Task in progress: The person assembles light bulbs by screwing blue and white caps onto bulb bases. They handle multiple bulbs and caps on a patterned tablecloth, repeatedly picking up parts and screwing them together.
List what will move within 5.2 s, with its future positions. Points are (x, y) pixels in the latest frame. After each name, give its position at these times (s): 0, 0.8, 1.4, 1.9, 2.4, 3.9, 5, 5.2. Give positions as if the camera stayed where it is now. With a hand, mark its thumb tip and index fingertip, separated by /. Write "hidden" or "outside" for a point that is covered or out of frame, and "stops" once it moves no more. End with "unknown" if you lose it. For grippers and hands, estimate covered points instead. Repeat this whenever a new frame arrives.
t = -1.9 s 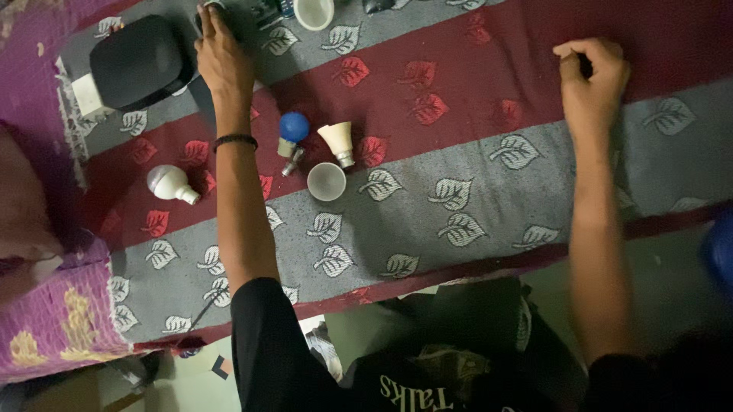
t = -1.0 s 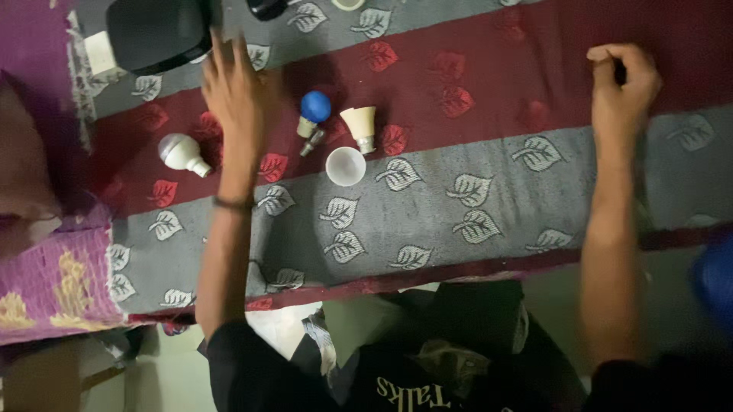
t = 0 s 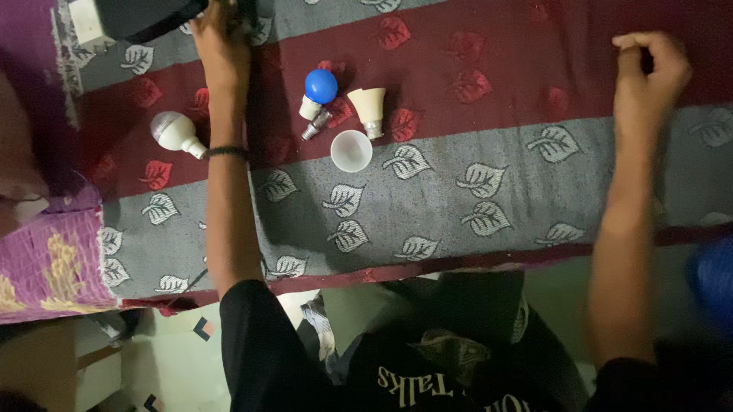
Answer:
blue bulb cap: (321, 86) (321, 86) (321, 86) (321, 86) (321, 86) (347, 112) (340, 135) (328, 165)
left hand: (238, 27)/(233, 4) (317, 134)/(293, 111) (328, 146)/(321, 123) (328, 140)/(311, 120) (329, 111)/(311, 102) (343, 107)/(336, 109) (359, 134)/(351, 119) (362, 139)/(356, 125)
right hand: (634, 56)/(619, 44) (614, 56)/(605, 51) (494, 144)/(510, 105) unknown

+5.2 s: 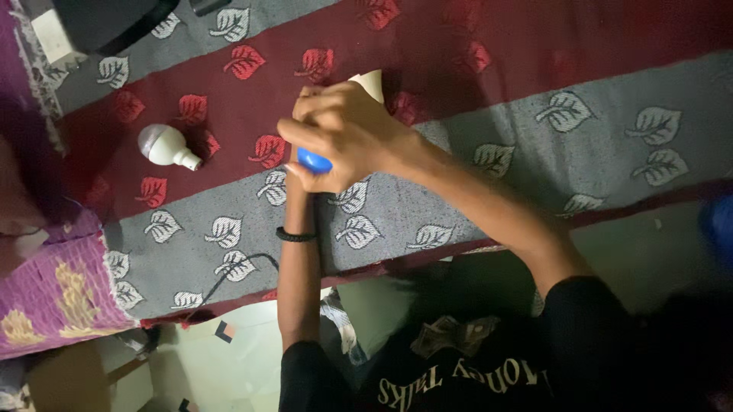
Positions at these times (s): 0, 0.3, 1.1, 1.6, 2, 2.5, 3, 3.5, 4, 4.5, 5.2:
small white plug-in bulb base: hidden (297, 112) (302, 86) (305, 82) (335, 86) (364, 97) (372, 108) (371, 110) (358, 99) (363, 112) (363, 111)
left hand: (346, 123)/(337, 109) (324, 88)/(316, 84) (309, 87)/(308, 64) (321, 81)/(313, 59) (341, 99)/(332, 77) (374, 115)/(355, 82) (373, 119)/(360, 84) (369, 117)/(356, 104) (365, 108)/(347, 77) (372, 116)/(358, 90) (378, 112)/(361, 91)

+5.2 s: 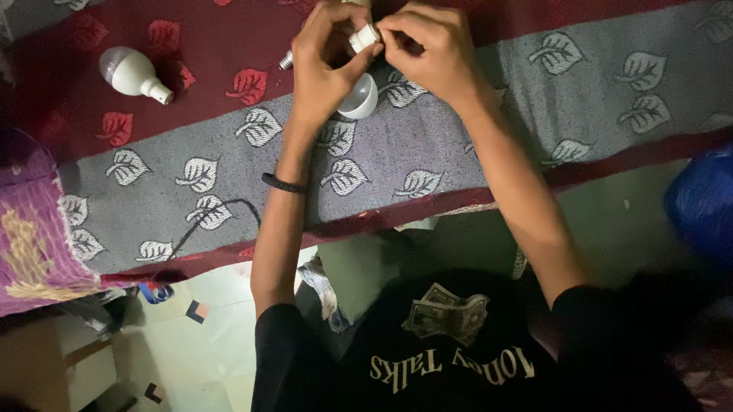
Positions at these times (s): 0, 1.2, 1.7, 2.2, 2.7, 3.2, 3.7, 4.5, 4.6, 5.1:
small white plug-in bulb base: (364, 39) (376, 27) (371, 26) (359, 31) (362, 40) (369, 45) (364, 46) stops
left hand: (379, 45)/(363, 16) (380, 48)/(372, 12) (378, 48)/(366, 21) (372, 42)/(347, 20) (381, 52)/(358, 25) (385, 65)/(369, 29) (379, 65)/(365, 33) (380, 63)/(365, 33) (379, 63)/(365, 33) (379, 62)/(364, 44)
right hand: (386, 32)/(384, 23) (403, 13)/(394, 23) (396, 19)/(391, 21) (385, 31)/(388, 24) (377, 49)/(377, 33) (380, 53)/(385, 44) (381, 55)/(381, 46) (382, 57)/(385, 47) (384, 56)/(385, 45) (390, 56)/(386, 55)

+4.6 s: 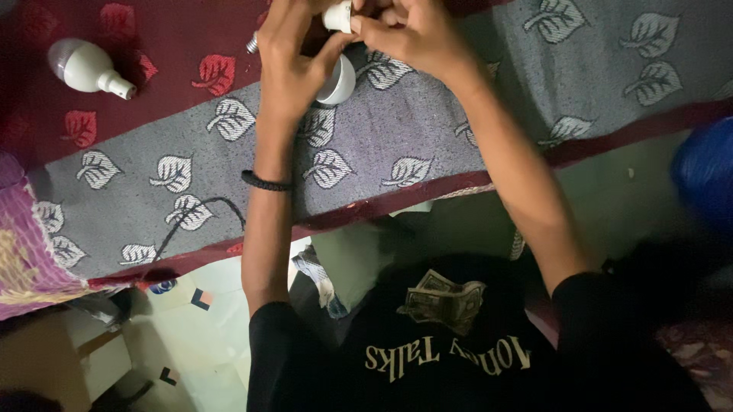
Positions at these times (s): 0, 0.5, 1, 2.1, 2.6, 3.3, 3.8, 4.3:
small white plug-in bulb base: (338, 16) (335, 19) (326, 17) (336, 31) (335, 34) (338, 44) (336, 33) (333, 18)
left hand: (353, 34)/(333, 0) (353, 34)/(333, 13) (343, 38)/(330, 19) (345, 55)/(344, 22) (349, 57)/(346, 19) (352, 68)/(355, 30) (348, 56)/(342, 15) (333, 29)/(345, 6)
right hand: (360, 25)/(360, 12) (367, 24)/(362, 23) (363, 26)/(350, 17) (354, 33)/(352, 34) (358, 45)/(344, 26) (356, 42)/(345, 29) (352, 46)/(348, 31) (353, 33)/(355, 30)

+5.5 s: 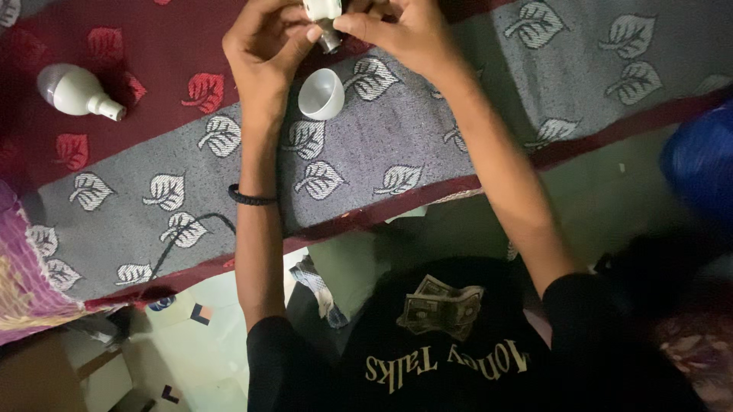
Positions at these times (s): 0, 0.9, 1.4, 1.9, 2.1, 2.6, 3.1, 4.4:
small white plug-in bulb base: (323, 8) (324, 12) (311, 11) (330, 13) outside outside (364, 6) outside
left hand: (318, 28)/outside (304, 18)/(302, 12) (286, 6)/(285, 6) (305, 15)/(304, 4) (289, 11)/outside (296, 13)/outside (263, 13)/(239, 5) (266, 37)/(253, 18)
right hand: (345, 24)/(349, 18) (343, 30)/(344, 22) (353, 17)/(353, 16) (342, 35)/outside outside (363, 2)/outside outside outside

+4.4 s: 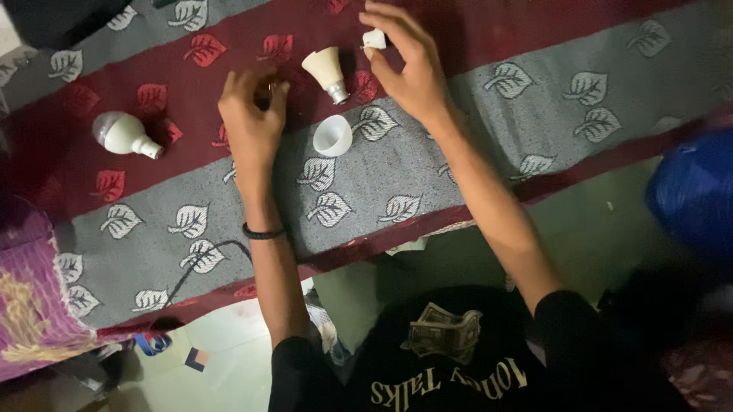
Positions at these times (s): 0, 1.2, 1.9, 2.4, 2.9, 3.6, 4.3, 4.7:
small clear screw-base bulb: (273, 87) (347, 114) (341, 95) (327, 70) (335, 84) (339, 80) (335, 75) (347, 79)
left hand: (282, 86)/(273, 72) (345, 121)/(369, 106) (354, 107)/(354, 80) (331, 87)/(315, 60) (349, 91)/(341, 71) (350, 94)/(335, 65) (343, 84)/(327, 65) (354, 94)/(340, 75)
right hand: (370, 49)/(364, 16) (348, 137)/(346, 153) (344, 112)/(357, 121) (358, 61)/(347, 53) (355, 79)/(352, 65) (363, 73)/(355, 64) (361, 70)/(354, 63) (359, 69)/(348, 57)

